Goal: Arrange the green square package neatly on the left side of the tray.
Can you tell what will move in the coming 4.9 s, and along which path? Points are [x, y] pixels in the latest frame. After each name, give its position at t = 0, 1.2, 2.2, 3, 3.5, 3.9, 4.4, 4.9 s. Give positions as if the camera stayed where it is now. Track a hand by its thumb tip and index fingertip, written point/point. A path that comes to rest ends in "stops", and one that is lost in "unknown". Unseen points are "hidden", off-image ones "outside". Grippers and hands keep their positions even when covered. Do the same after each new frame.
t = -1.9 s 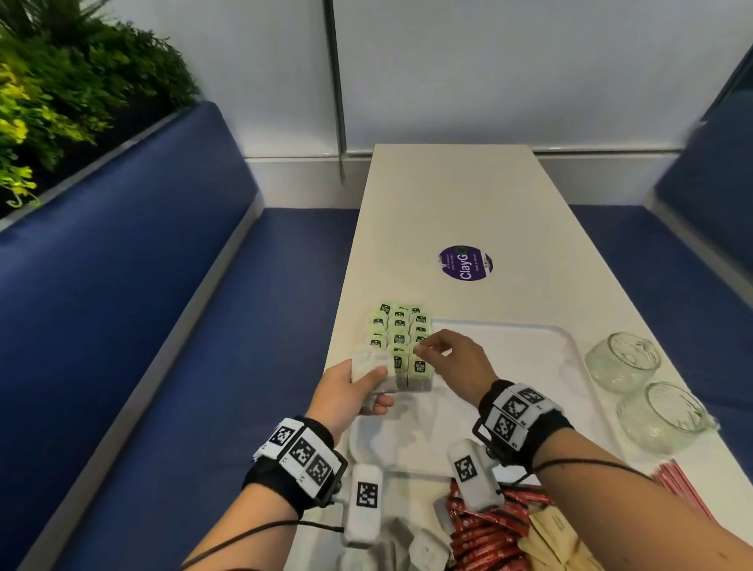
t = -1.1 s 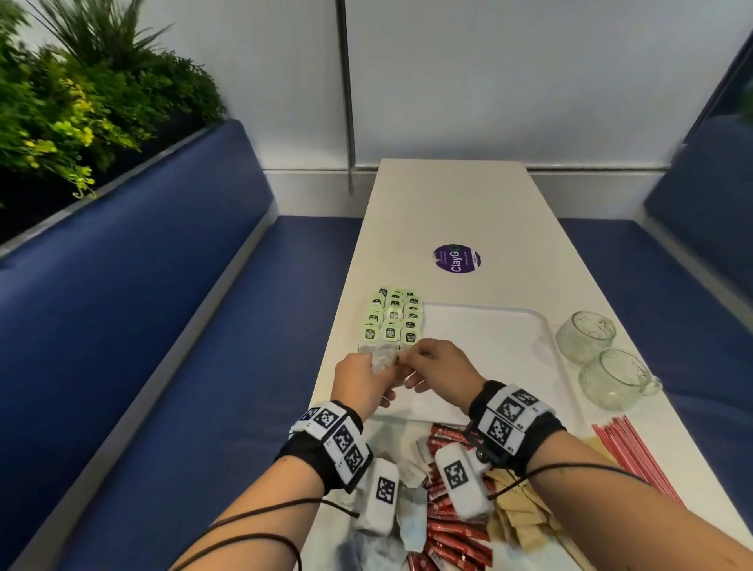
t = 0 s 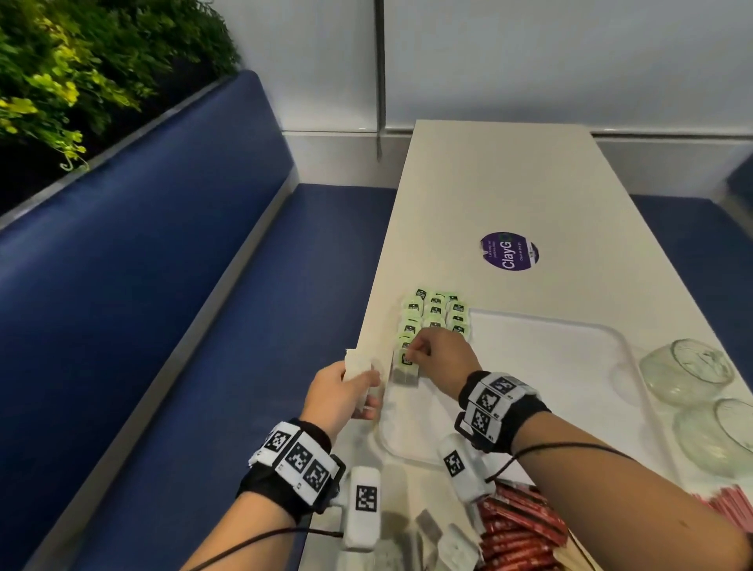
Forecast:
green-labelled tea bag: hidden [460, 401] [428, 370] stops
green-labelled tea bag: [358, 366] [430, 400] [381, 369] [460, 395] [458, 407] [454, 372] stops
left hand: [374, 375]/[375, 376] [449, 398]/[462, 411] [378, 382]/[385, 353] [471, 399]/[462, 387] [439, 396]/[443, 391] [400, 378]/[403, 360] [402, 376]/[398, 347] [411, 473]/[416, 450]
right hand: [412, 354]/[409, 358] [474, 383]/[481, 389] [435, 356]/[436, 358] [465, 389]/[467, 398] [466, 398]/[470, 404] [463, 366]/[465, 367] [457, 374]/[467, 362] [481, 465]/[484, 455]

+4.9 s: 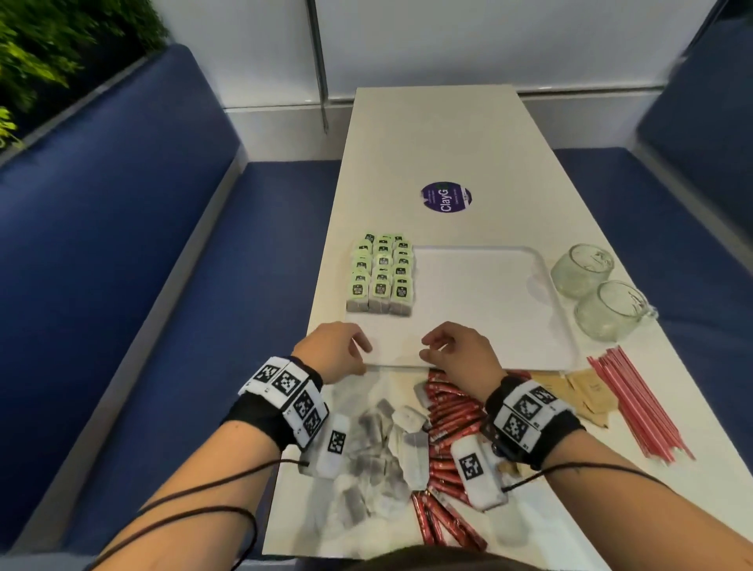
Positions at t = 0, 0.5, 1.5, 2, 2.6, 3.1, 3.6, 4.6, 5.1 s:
green-labelled tea bag: hidden hidden [404, 376] [424, 328] [399, 328] [363, 318] [359, 302] stops
green-labelled tea bag: hidden hidden hidden [393, 347] [377, 314] [322, 308] [330, 304] [380, 319] [379, 306]
left hand: [366, 364]/[369, 347] [369, 396]/[356, 395] [397, 378]/[399, 369] [393, 335]/[388, 346] [388, 316]/[395, 319] [321, 300]/[330, 298] [329, 303]/[331, 309] [381, 320]/[374, 330] [362, 309]/[357, 298]
right hand: [422, 350]/[424, 344] [399, 389]/[398, 365] [413, 375]/[412, 373] [432, 325]/[437, 331] [405, 303]/[401, 293] [368, 302]/[370, 305] [361, 282]/[364, 278] [384, 312]/[389, 310] [382, 294]/[387, 293]

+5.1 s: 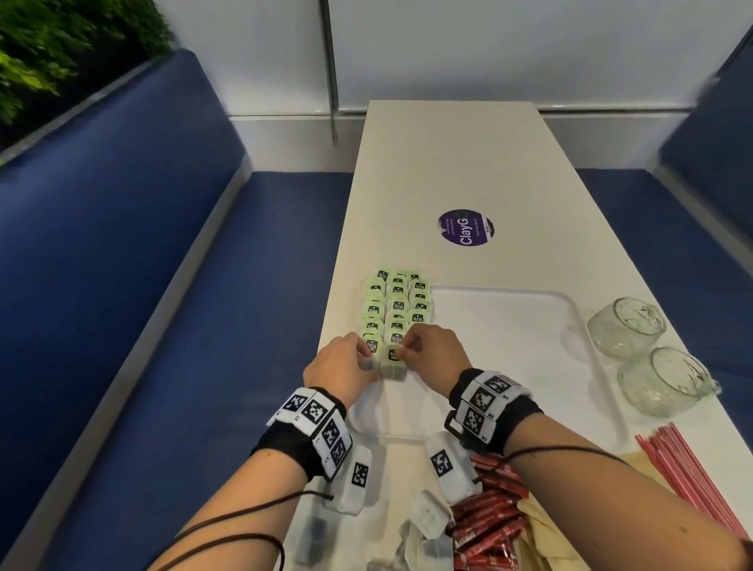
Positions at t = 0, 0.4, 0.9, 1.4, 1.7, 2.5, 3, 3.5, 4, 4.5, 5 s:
green-labelled tea bag: hidden hidden hidden outside outside outside [469, 483] [452, 418] [436, 373] stops
green-labelled tea bag: hidden hidden hidden hidden hidden hidden [404, 394] [391, 382] [372, 364] [397, 369] [362, 371]
left hand: [375, 368]/[369, 355] [370, 370]/[370, 356] [320, 512]/[320, 477] [367, 517]/[345, 516] [432, 512]/[417, 491] [422, 469]/[407, 482] [425, 387]/[425, 386] [380, 361]/[397, 360] [366, 346]/[368, 351] [401, 330]/[387, 347] [354, 363]/[352, 374]
right hand: [398, 350]/[404, 351] [398, 356]/[411, 329] [406, 445]/[412, 425] [404, 510]/[404, 472] [433, 521]/[453, 530] [476, 466]/[482, 463] [454, 413]/[424, 392] [437, 370]/[445, 378] [427, 353]/[434, 354] [419, 348]/[420, 352] [422, 360]/[411, 352]

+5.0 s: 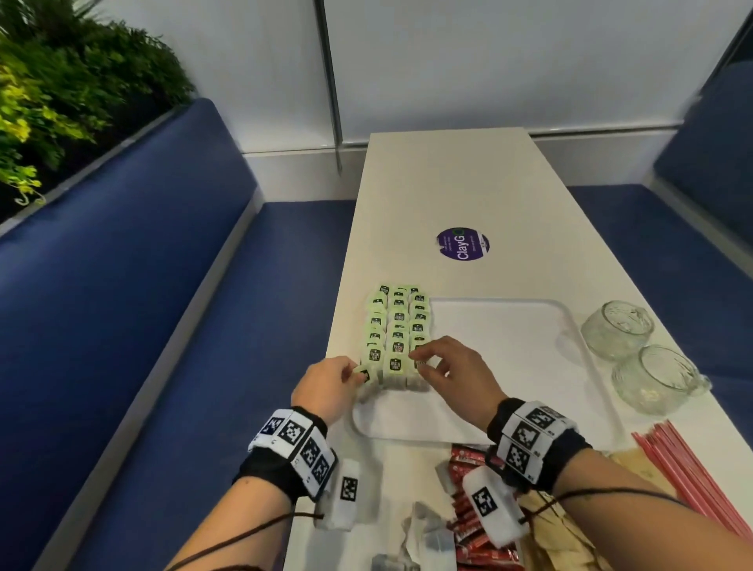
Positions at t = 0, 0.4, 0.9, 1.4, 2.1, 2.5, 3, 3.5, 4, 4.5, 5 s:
green-labelled tea bag: [365, 378] [371, 371] [373, 371] [372, 365] stops
green-labelled tea bag: hidden hidden hidden hidden [440, 534] [462, 469] [457, 463] [449, 447] [439, 423] [399, 390] [394, 375]
green-labelled tea bag: hidden hidden hidden hidden hidden [415, 438] [424, 414] [419, 413] [414, 412] [355, 382] [367, 382]
left hand: [358, 370]/[356, 381] [356, 353]/[367, 353] [369, 385]/[370, 368] [385, 428]/[379, 409] [432, 519]/[418, 501] [435, 446]/[414, 433] [435, 432]/[454, 432] [432, 425]/[447, 444] [420, 407]/[426, 411] [350, 378]/[356, 388] [371, 382]/[372, 388]
right hand: [420, 364]/[409, 358] [437, 367]/[427, 365] [423, 383]/[419, 375] [439, 431]/[432, 421] [429, 532]/[418, 482] [441, 447]/[457, 430] [465, 418]/[462, 431] [446, 416]/[450, 428] [436, 389]/[432, 383] [402, 378]/[402, 381] [396, 355]/[399, 350]

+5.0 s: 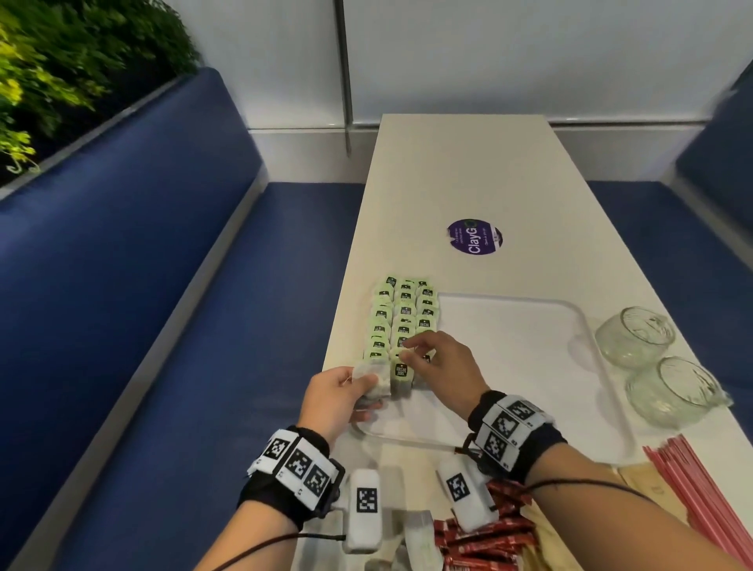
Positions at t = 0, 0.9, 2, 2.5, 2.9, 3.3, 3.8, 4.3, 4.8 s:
green-labelled tea bag: hidden [409, 377] [422, 377] stops
green-labelled tea bag: [371, 378] hidden [365, 377] [401, 385] [400, 387] [375, 390] [375, 375] [373, 375] [375, 368]
left hand: [374, 379]/[375, 385] [412, 374]/[413, 401] [354, 369]/[357, 389] [395, 378]/[395, 375] [402, 378]/[407, 378] [371, 383]/[370, 390] [367, 374]/[360, 365] [373, 388]/[368, 382] outside/[382, 523]
right hand: [402, 352]/[405, 347] [425, 375]/[418, 381] [430, 364]/[429, 366] [405, 374]/[411, 378] [406, 377]/[401, 379] [427, 385]/[417, 387] [427, 396]/[434, 384] [426, 408]/[429, 395] [413, 526]/[420, 505]

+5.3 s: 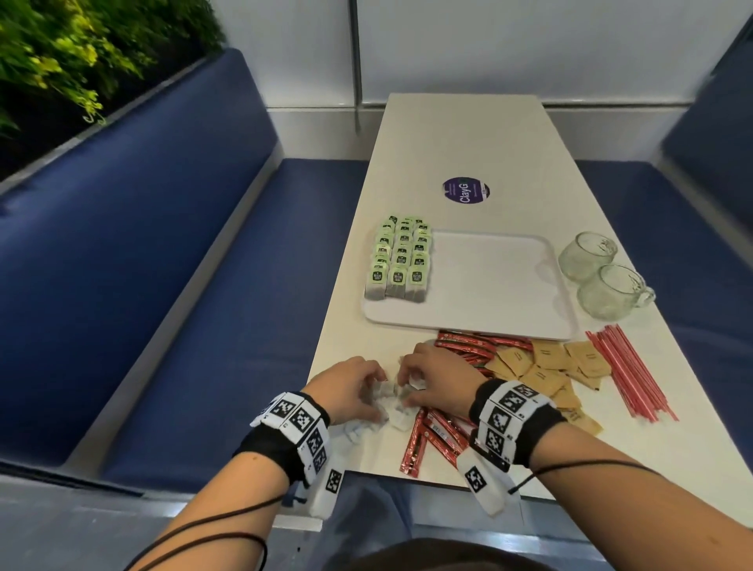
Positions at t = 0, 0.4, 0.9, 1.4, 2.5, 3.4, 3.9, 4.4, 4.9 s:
green-labelled tea bag: [411, 385] [417, 341] [421, 305] [416, 296] [415, 286] hidden hidden hidden hidden
green-labelled tea bag: hidden hidden hidden hidden [388, 273] [409, 280] [397, 299] [395, 283] hidden
green-labelled tea bag: [379, 394] [377, 356] [383, 322] [389, 290] [363, 273] [390, 279] [358, 285] [364, 282] [393, 284]
left hand: [383, 418]/[384, 384] [379, 378]/[368, 371] [388, 332]/[392, 333] [410, 300]/[416, 294] [382, 272]/[379, 273] [400, 279]/[400, 290] [374, 278]/[359, 295] [366, 266]/[364, 289] [383, 268]/[386, 283]
right hand: [403, 401]/[400, 384] [416, 372]/[418, 358] [425, 304]/[437, 309] [420, 295]/[420, 298] [420, 275]/[425, 271] [410, 264]/[408, 267] [394, 285]/[405, 287] [392, 277]/[393, 266] [396, 282]/[400, 278]

